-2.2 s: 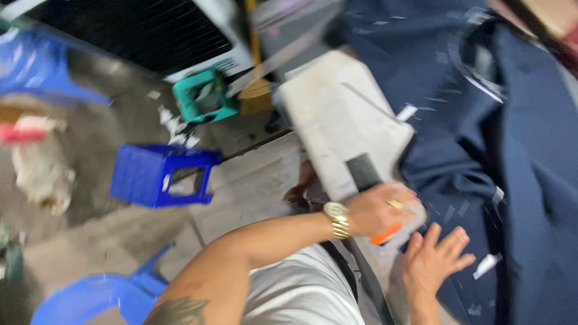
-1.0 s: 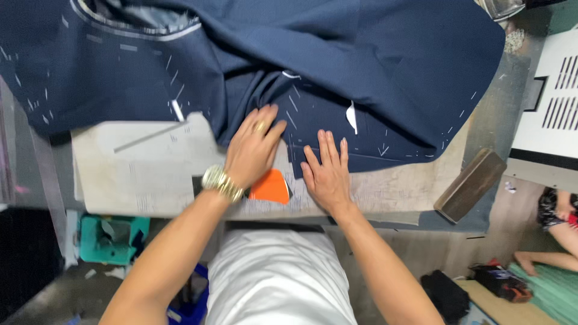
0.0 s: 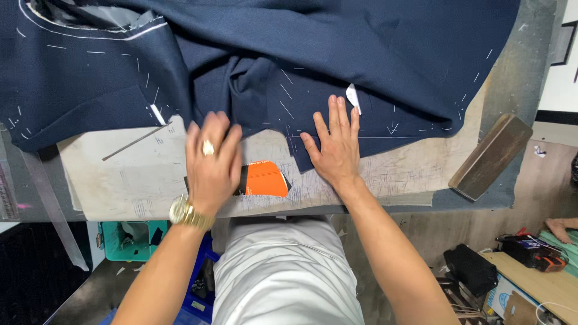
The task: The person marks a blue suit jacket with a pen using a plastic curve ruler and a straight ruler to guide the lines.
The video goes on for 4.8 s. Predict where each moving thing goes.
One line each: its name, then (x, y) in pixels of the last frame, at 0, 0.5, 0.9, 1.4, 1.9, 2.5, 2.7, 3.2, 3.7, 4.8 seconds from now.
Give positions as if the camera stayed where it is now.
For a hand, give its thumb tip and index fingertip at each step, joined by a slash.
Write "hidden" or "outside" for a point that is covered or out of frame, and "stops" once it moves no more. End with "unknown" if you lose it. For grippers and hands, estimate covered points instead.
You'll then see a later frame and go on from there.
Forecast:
orange and black plastic curve ruler: (238, 181) (243, 177) (242, 178) (238, 179) (238, 179) (238, 179) (239, 182) (237, 181) (235, 183) (244, 139)
navy blue suit jacket: (271, 63) (276, 63) (276, 63) (260, 59) (270, 64) (259, 66) (296, 80) stops
left hand: (240, 144)/(241, 126) (250, 194)/(231, 167) (243, 191)/(234, 173) (285, 138)/(279, 110) (222, 136)/(231, 127) (228, 155)/(232, 140) (263, 187)/(248, 165) (254, 192)/(233, 163) (254, 196)/(228, 172) (265, 124)/(267, 116)
right hand: (300, 133)/(315, 113) (281, 126)/(296, 104) (271, 181)/(265, 173) (307, 146)/(310, 129) (304, 145)/(311, 127) (305, 143)/(318, 121) (304, 142)/(312, 122) (300, 135)/(304, 121) (268, 166)/(265, 156) (301, 142)/(306, 129)

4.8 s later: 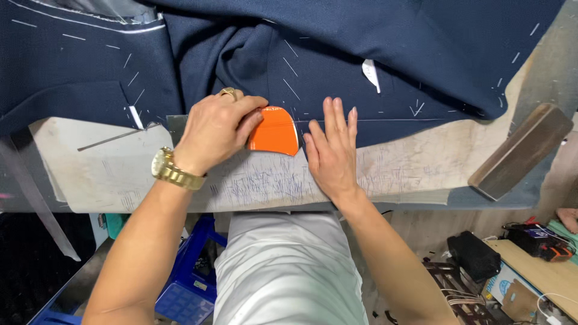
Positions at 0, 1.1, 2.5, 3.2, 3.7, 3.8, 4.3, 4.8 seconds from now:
orange and black plastic curve ruler: (237, 133) (229, 118) (222, 123) stops
left hand: (261, 114)/(264, 105) (284, 139)/(280, 116) (280, 139)/(278, 116) stops
right hand: (304, 135)/(309, 120) (305, 138)/(306, 128) (300, 156)/(303, 145) (303, 151)/(306, 145) stops

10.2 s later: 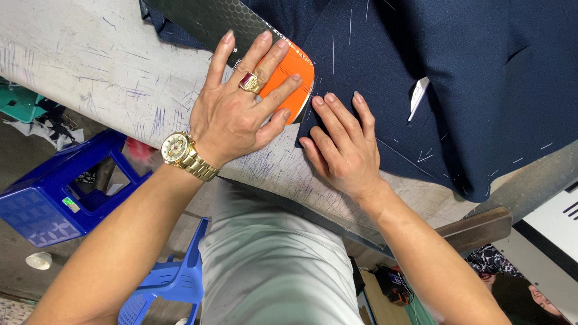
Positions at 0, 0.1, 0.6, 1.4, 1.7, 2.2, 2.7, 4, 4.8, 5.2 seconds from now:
orange and black plastic curve ruler: (230, 32) (231, 33) (230, 31) (230, 31) (230, 31) (234, 37) (239, 37) (238, 49) (234, 60) (233, 59)
right hand: (301, 139)/(313, 133) (300, 138)/(312, 133) (300, 138)/(312, 133) (299, 138)/(312, 133) (301, 137)/(313, 134) (350, 271)/(341, 253) (296, 144)/(294, 138) (299, 130)/(293, 122) (300, 127)/(293, 123) (299, 126)/(293, 122)

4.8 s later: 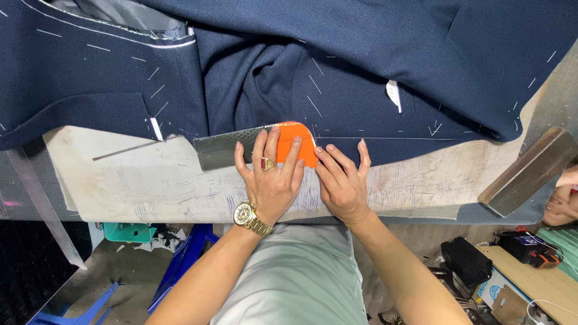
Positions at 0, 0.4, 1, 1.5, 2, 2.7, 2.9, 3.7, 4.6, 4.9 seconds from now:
clear straight ruler: hidden hidden hidden hidden hidden outside outside outside (288, 165) (287, 156)
left hand: (300, 159)/(300, 138) (300, 158)/(300, 137) (297, 157)/(302, 137) (296, 158)/(302, 138) (296, 160)/(303, 139) (261, 169)/(263, 151) (54, 186)/(36, 172) outside (300, 165)/(302, 156) (292, 157)/(297, 148)
right hand: (319, 168)/(314, 167) (319, 167)/(313, 167) (318, 169)/(314, 169) (320, 168)/(316, 168) (323, 168)/(318, 168) (315, 171)/(309, 167) (322, 169)/(310, 164) (329, 171)/(319, 170) (322, 172)/(315, 165) (315, 186)/(310, 175)

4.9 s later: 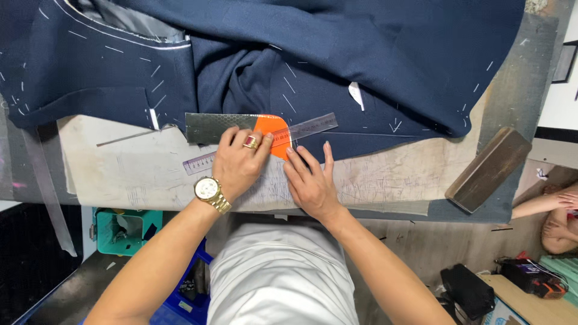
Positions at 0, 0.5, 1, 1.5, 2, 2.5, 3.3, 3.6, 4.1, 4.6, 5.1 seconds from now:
clear straight ruler: (261, 144) (276, 141) (275, 131) (275, 125) (272, 134) (263, 138) stops
left hand: (267, 146)/(271, 138) (285, 154)/(298, 142) (257, 142)/(261, 125) (262, 132)/(265, 116) (261, 141)/(273, 127) (247, 145)/(264, 137) (245, 146)/(266, 138) (245, 145)/(266, 138) (243, 146)/(264, 138) stops

